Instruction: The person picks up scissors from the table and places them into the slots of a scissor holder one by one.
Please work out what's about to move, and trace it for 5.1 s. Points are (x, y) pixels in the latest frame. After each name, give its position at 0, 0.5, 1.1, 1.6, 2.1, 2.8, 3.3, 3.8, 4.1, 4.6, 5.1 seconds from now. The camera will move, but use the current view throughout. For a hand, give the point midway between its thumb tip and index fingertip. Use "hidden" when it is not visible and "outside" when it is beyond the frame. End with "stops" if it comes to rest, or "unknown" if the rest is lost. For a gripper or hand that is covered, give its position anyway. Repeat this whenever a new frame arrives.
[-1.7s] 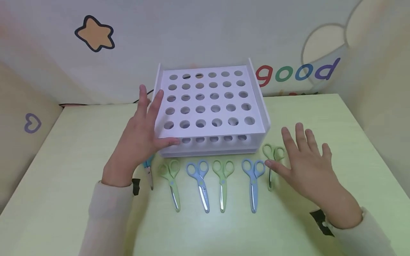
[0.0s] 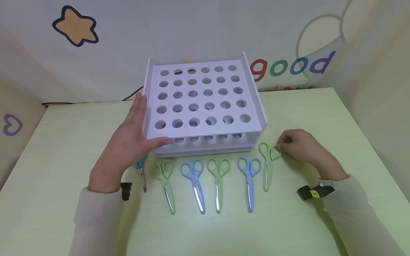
green scissors: (268, 162) (271, 159) (278, 162) (281, 135) (297, 123) (294, 122) (282, 108) (269, 107) (266, 104) (266, 102) (251, 113)
right hand: (274, 146) (276, 141) (279, 142) (291, 126) (308, 116) (304, 103) (299, 89) (282, 87) (280, 86) (281, 84) (262, 101)

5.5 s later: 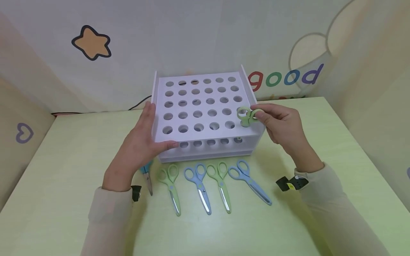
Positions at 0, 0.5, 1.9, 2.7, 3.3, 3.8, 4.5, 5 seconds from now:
right hand: (252, 112) (251, 116) (253, 111) (252, 154) (247, 166) (251, 167) (259, 173) (258, 178)

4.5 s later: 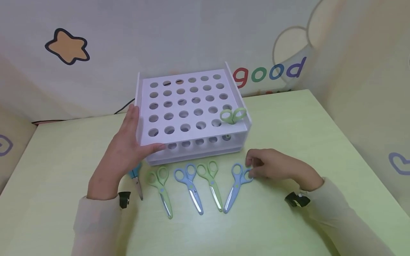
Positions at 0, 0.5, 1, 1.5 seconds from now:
light blue scissors: (237, 186) (237, 185) (245, 175) (254, 159)
right hand: (249, 169) (248, 175) (253, 157) (254, 146)

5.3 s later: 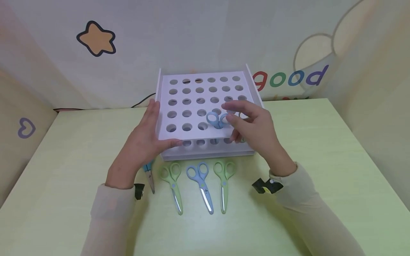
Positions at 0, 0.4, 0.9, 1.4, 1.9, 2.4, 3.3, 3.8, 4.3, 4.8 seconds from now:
green scissors: (224, 183) (224, 183) (224, 183) (224, 183) (224, 183) (225, 184) (224, 193) (225, 196) (228, 186) (235, 175)
right hand: (226, 113) (238, 118) (243, 137) (240, 152) (235, 163) (232, 166) (229, 175) (232, 179) (236, 167) (239, 155)

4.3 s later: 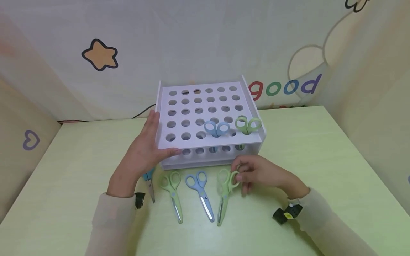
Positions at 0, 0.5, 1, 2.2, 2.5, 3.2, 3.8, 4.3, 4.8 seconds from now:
green scissors: (226, 192) (232, 181) (240, 159) (226, 131) (218, 124) (198, 121) (192, 121) (188, 122) (186, 129)
right hand: (235, 173) (237, 161) (244, 145) (239, 112) (231, 106) (208, 106) (203, 106) (196, 108) (191, 119)

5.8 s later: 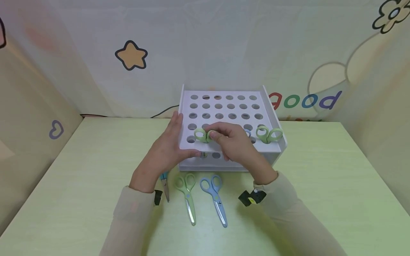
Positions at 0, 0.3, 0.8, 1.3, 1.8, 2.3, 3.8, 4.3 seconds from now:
right hand: (209, 132) (208, 132) (209, 131) (219, 127) (222, 151) (219, 167) (221, 182) (225, 185)

